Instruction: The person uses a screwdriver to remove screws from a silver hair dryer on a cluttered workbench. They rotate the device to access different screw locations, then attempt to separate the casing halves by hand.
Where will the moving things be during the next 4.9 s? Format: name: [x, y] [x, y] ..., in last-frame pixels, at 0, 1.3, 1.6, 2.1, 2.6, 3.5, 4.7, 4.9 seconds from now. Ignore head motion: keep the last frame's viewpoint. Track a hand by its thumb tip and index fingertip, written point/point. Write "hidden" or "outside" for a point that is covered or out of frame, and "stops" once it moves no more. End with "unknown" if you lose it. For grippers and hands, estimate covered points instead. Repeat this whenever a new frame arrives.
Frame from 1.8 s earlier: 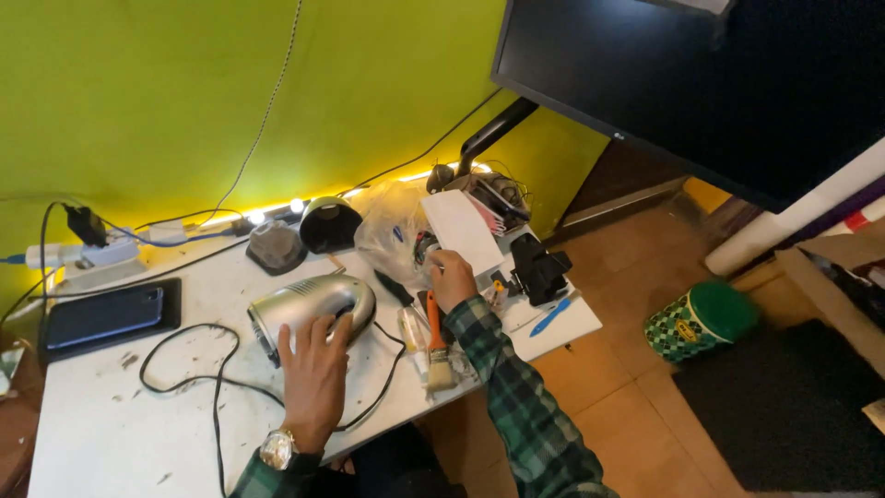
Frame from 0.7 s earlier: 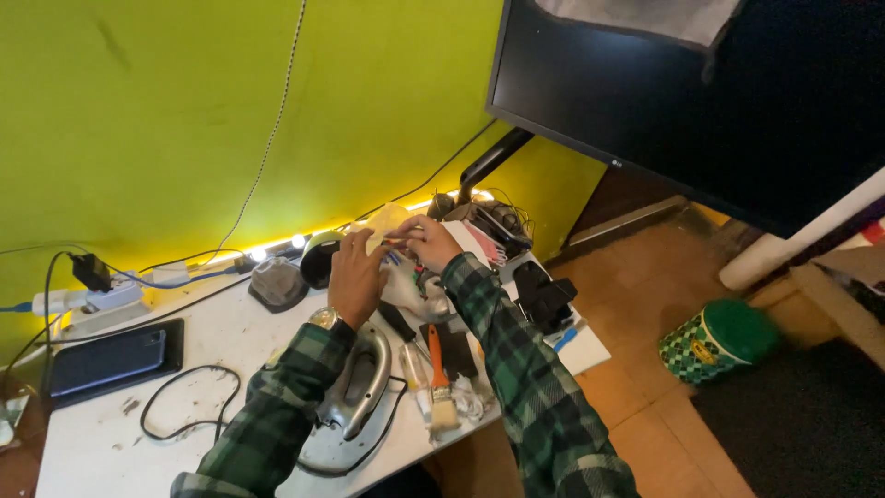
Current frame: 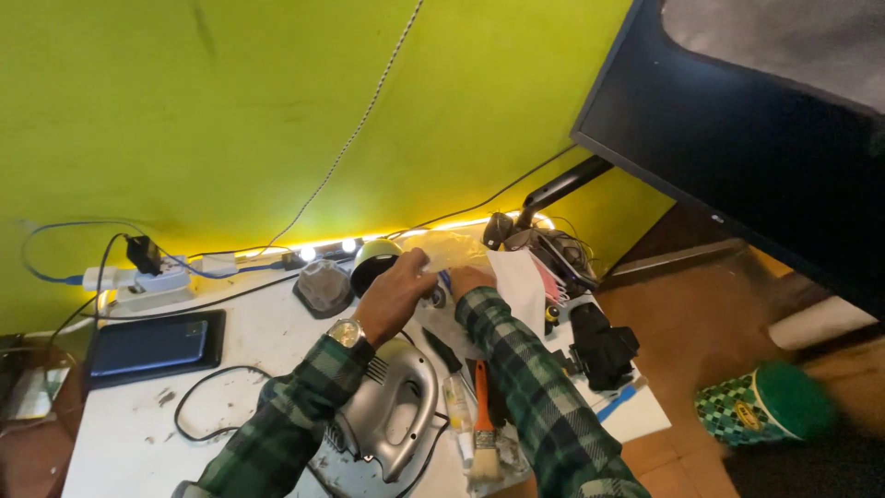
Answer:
silver hair dryer: [387, 408] [387, 408] [374, 389] [352, 381] [342, 379] [344, 368] [350, 380] [351, 380]
thin metal screwdriver tool: hidden hidden hidden hidden hidden [443, 373] [440, 414] [439, 413]
clear plastic bag of tools: [445, 270] [446, 264] [450, 265] [458, 262] [454, 280] [436, 306] stops
left hand: [429, 285]/[436, 286] [420, 482]/[420, 430] [378, 475]/[412, 431] [376, 454]/[383, 408] [357, 439]/[354, 386] [356, 421]/[351, 416] [364, 440]/[370, 428] [363, 439]/[369, 428]
right hand: [456, 283]/[453, 278] [505, 341]/[514, 334] [510, 340]/[519, 333] [458, 285]/[470, 280] [470, 326]/[475, 315] [426, 381]/[419, 364] [414, 410]/[421, 407] [415, 409]/[421, 407]

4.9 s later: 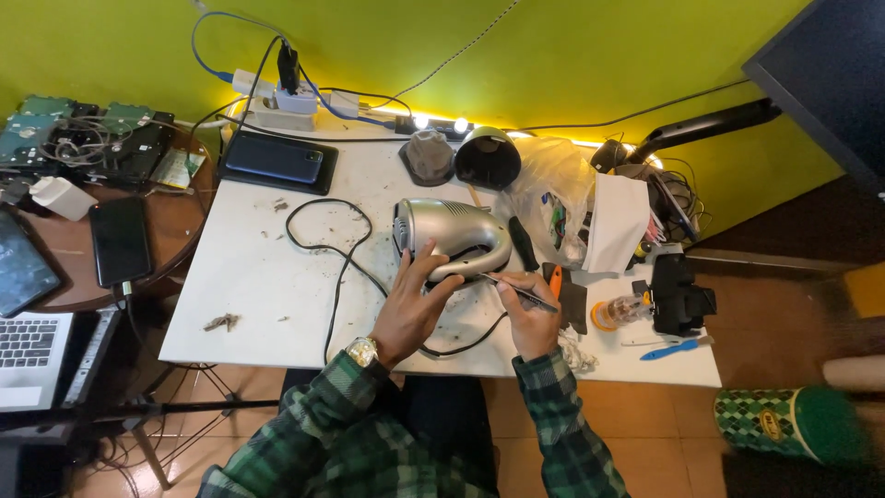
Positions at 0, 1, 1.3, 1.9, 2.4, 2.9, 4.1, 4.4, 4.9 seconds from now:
right hand: [501, 282]/[505, 283] [493, 279]/[499, 278] [495, 276]/[500, 274] [483, 279]/[489, 275] [479, 281]/[484, 277] [479, 274]/[482, 273] [489, 273]/[493, 271] [485, 272]/[488, 271] [482, 274]/[486, 271]

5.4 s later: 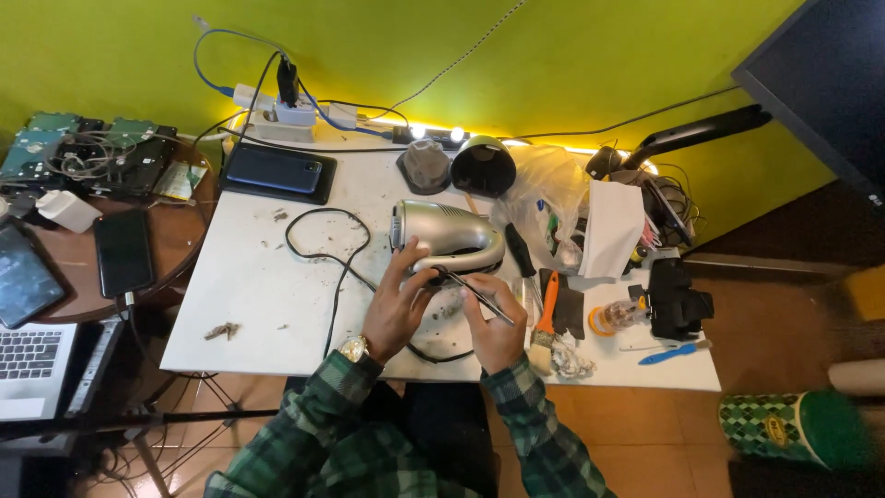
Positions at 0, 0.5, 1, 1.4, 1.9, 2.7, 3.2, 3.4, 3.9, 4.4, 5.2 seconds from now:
silver hair dryer: [448, 235] [446, 235] [446, 238] [448, 239] [447, 238] [448, 240] [449, 238] [446, 232] [438, 221] [436, 220] [427, 207]
thin metal screwdriver tool: [481, 297] [488, 290] [480, 294] [464, 299] [463, 299] [471, 298] [476, 301] [476, 291] [458, 259] [469, 230] hidden
left hand: [438, 286]/[439, 273] [432, 280]/[433, 268] [421, 285]/[425, 277] [422, 286]/[425, 277] [422, 285]/[426, 275] [423, 287]/[426, 280] [426, 284]/[427, 274] [424, 270]/[422, 254] [429, 251]/[429, 228] [428, 243]/[424, 205] [438, 239]/[390, 186]
right hand: [465, 287]/[469, 281] [469, 281]/[470, 278] [457, 289]/[457, 287] [451, 294]/[453, 283] [442, 285]/[444, 281] [446, 285]/[450, 286] [462, 287]/[461, 284] [462, 277]/[461, 267] [442, 254]/[432, 214] [441, 235]/[436, 202] [433, 200]/[421, 166]

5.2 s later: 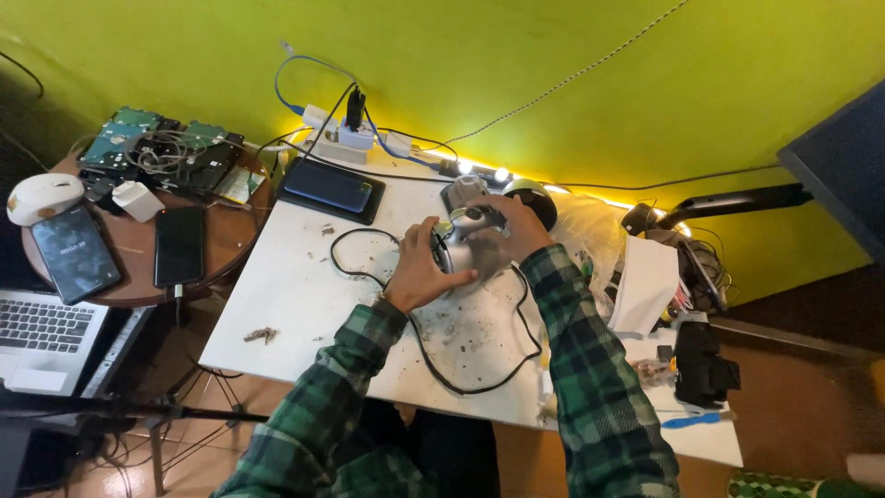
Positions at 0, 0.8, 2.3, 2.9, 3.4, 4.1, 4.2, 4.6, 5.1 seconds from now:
silver hair dryer: [472, 242] [448, 240] [456, 226] stops
thin metal screwdriver tool: hidden [465, 199] [457, 235] [459, 230] [470, 220] [474, 224] [467, 228] [461, 234] [463, 221]
left hand: [481, 274]/[438, 217] [453, 241]/[419, 209] [453, 244]/[422, 198] stops
right hand: [477, 235]/[471, 202] [442, 191]/[448, 182] [447, 222]/[446, 204] [446, 216]/[442, 205] [452, 207]/[445, 202] [456, 210]/[449, 203] [453, 218]/[448, 204] [446, 221]/[441, 207] [447, 209]/[440, 203]

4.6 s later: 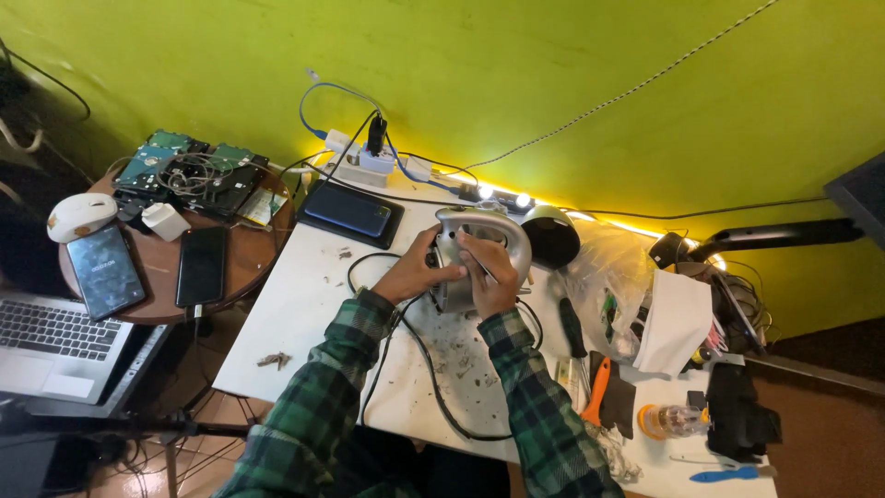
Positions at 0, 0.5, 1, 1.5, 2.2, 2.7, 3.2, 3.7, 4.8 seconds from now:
silver hair dryer: [476, 256] [474, 255] [469, 273] [492, 290] [494, 300] [502, 299] [497, 294] [489, 289] [480, 286]
thin metal screwdriver tool: [480, 266] [483, 252] [525, 267] hidden hidden hidden hidden hidden hidden
left hand: [471, 270]/[443, 225] [472, 273]/[445, 224] [455, 248]/[455, 241] [497, 281]/[498, 234] [487, 280]/[502, 247] [493, 303]/[503, 270] [477, 295]/[491, 273] [470, 297]/[483, 264] [461, 281]/[470, 256]
right hand: [465, 251]/[461, 238] [467, 240]/[460, 233] [537, 249]/[506, 270] [474, 300]/[497, 267] [487, 304]/[506, 278] [494, 311]/[509, 287] [486, 305]/[506, 288] [473, 292]/[490, 272] [466, 268]/[482, 259]

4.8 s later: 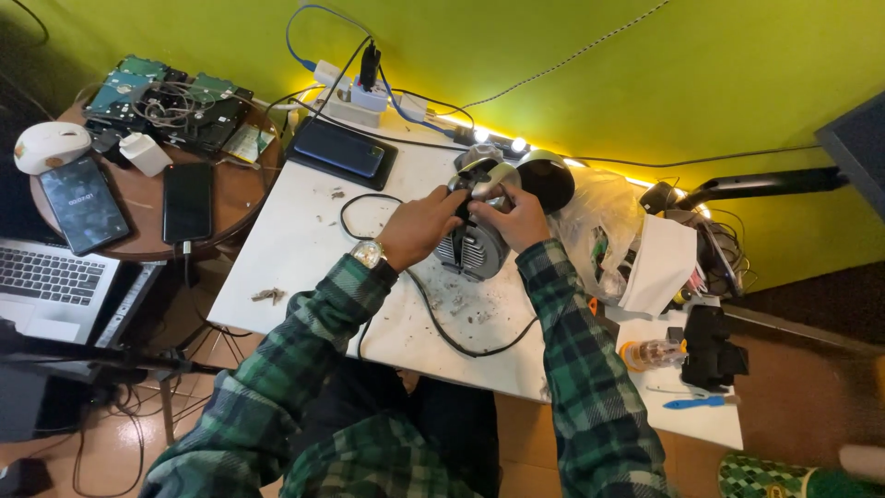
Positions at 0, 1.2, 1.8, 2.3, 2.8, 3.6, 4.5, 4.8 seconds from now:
left hand: [458, 218]/[468, 194] [465, 219]/[470, 202] [467, 223]/[475, 197] [472, 223]/[479, 193] [469, 233]/[479, 191] [472, 225]/[475, 193] [469, 231]/[481, 194] [469, 233]/[485, 198]
right hand: [463, 205]/[480, 197] [476, 209]/[482, 198] [471, 249]/[492, 200] [476, 248]/[492, 200] [478, 247]/[492, 202] [479, 244]/[490, 202] [486, 251]/[497, 208] [488, 252]/[496, 209]

